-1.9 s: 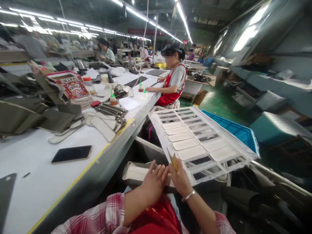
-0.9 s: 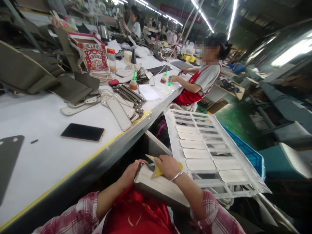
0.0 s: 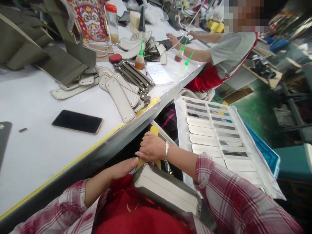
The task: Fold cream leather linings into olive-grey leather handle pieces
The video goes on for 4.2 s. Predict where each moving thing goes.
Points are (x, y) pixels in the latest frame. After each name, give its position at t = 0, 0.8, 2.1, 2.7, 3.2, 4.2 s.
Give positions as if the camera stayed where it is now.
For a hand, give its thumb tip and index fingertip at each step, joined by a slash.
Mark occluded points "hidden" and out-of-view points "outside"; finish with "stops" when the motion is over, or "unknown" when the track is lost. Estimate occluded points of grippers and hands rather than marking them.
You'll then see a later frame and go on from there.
olive-grey handbag with cream base: (166, 190) (172, 191) (169, 195) (164, 195) (164, 196) (170, 204)
yellow Y-shaped template tool: (152, 148) (151, 151) (161, 161) (161, 165) (168, 175) outside
left hand: (141, 156)/(151, 165) (145, 161)/(144, 174) (149, 166)/(148, 172) (150, 169)/(149, 173) (148, 161)/(154, 172) (147, 174)/(151, 170)
right hand: (136, 155)/(145, 155) (141, 161)/(144, 161) (140, 159)/(148, 161) (141, 158)/(150, 163) (157, 165)/(161, 166) outside

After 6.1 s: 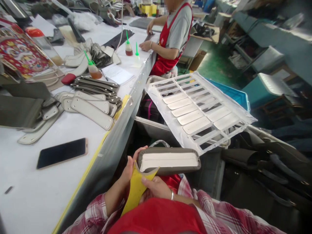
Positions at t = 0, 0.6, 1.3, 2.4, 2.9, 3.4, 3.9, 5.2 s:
olive-grey handbag with cream base: (169, 160) (171, 157) (171, 153) (171, 155) (175, 160) (173, 158) (171, 164) (174, 162)
yellow Y-shaped template tool: (137, 185) (142, 179) (144, 171) (147, 174) (147, 186) (152, 176) (153, 196) (212, 178)
left hand: (129, 155)/(144, 149) (139, 150)/(146, 147) (141, 148)/(146, 143) (141, 150)/(145, 145) (153, 150)/(153, 145) (157, 145)/(151, 144) (157, 145)/(152, 142) (195, 179)/(199, 150)
right hand: (143, 178)/(135, 186) (145, 174)/(138, 178) (148, 168)/(141, 171) (148, 167)/(139, 175) (146, 172)/(141, 179) (149, 184)/(144, 178) (155, 191)/(151, 188) (214, 172)/(214, 176)

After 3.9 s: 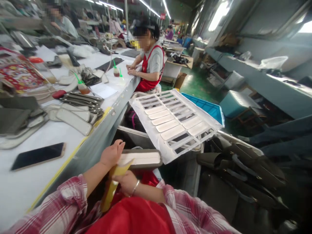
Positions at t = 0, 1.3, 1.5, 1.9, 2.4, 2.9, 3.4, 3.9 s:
yellow Y-shaped template tool: (114, 182) (169, 169) (168, 168) (171, 168) (172, 169) (172, 170) (168, 173) (175, 170)
left hand: (124, 142)/(123, 141) (154, 170)/(160, 147) (157, 175)/(166, 151) (165, 176)/(168, 154) (163, 177)/(167, 154) (163, 177)/(166, 155) (163, 178)/(167, 156) (156, 180)/(162, 149)
right hand: (114, 176)/(115, 177) (170, 164)/(172, 168) (169, 163)/(171, 168) (170, 162)/(173, 166) (170, 162)/(171, 168) (169, 164)/(171, 170) (167, 165)/(169, 172) (173, 165)/(175, 171)

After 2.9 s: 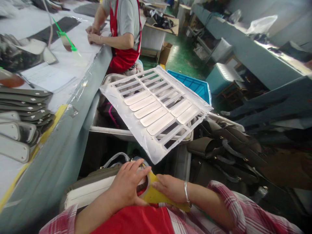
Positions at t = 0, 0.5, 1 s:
yellow Y-shaped template tool: (157, 192) (153, 195) (161, 199)
left hand: (147, 206)/(149, 168) (146, 208)/(150, 171) (136, 216)/(141, 167)
right hand: (153, 185)/(156, 190) (151, 186)/(154, 191) (158, 194)/(161, 198)

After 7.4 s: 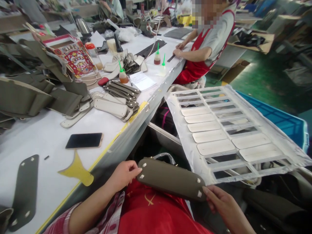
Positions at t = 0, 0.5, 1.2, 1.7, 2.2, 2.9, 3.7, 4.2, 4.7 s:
olive-grey handbag with cream base: (166, 166) (166, 166) (162, 174) (161, 174) (160, 174) (159, 172) (167, 167) stops
left hand: (141, 168)/(136, 174) (142, 171)/(134, 178) (199, 206)/(204, 177) (202, 204)/(203, 180) (202, 202)/(203, 180) (202, 202)/(204, 179) (143, 167)/(136, 174) (141, 166)/(136, 172) (140, 167)/(134, 168)
right hand: (202, 186)/(205, 197) (206, 190)/(209, 199) (206, 191)/(208, 200) (209, 192)/(210, 202) (207, 191)/(210, 201) (203, 189)/(210, 198) (197, 185)/(206, 194) stops

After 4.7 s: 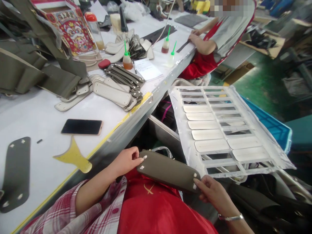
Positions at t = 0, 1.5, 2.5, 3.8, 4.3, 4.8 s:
olive-grey handbag with cream base: (166, 161) (167, 169) (161, 169) (160, 169) (166, 169) (167, 171)
left hand: (143, 159)/(136, 161) (143, 159)/(144, 153) (183, 192)/(187, 172) (197, 194)/(200, 176) (163, 177)/(161, 156) (143, 160)/(137, 159)
right hand: (195, 179)/(203, 188) (138, 173)/(143, 151) (197, 203)/(196, 172) (206, 177)/(195, 170) (185, 184)/(189, 164) (143, 178)/(150, 152)

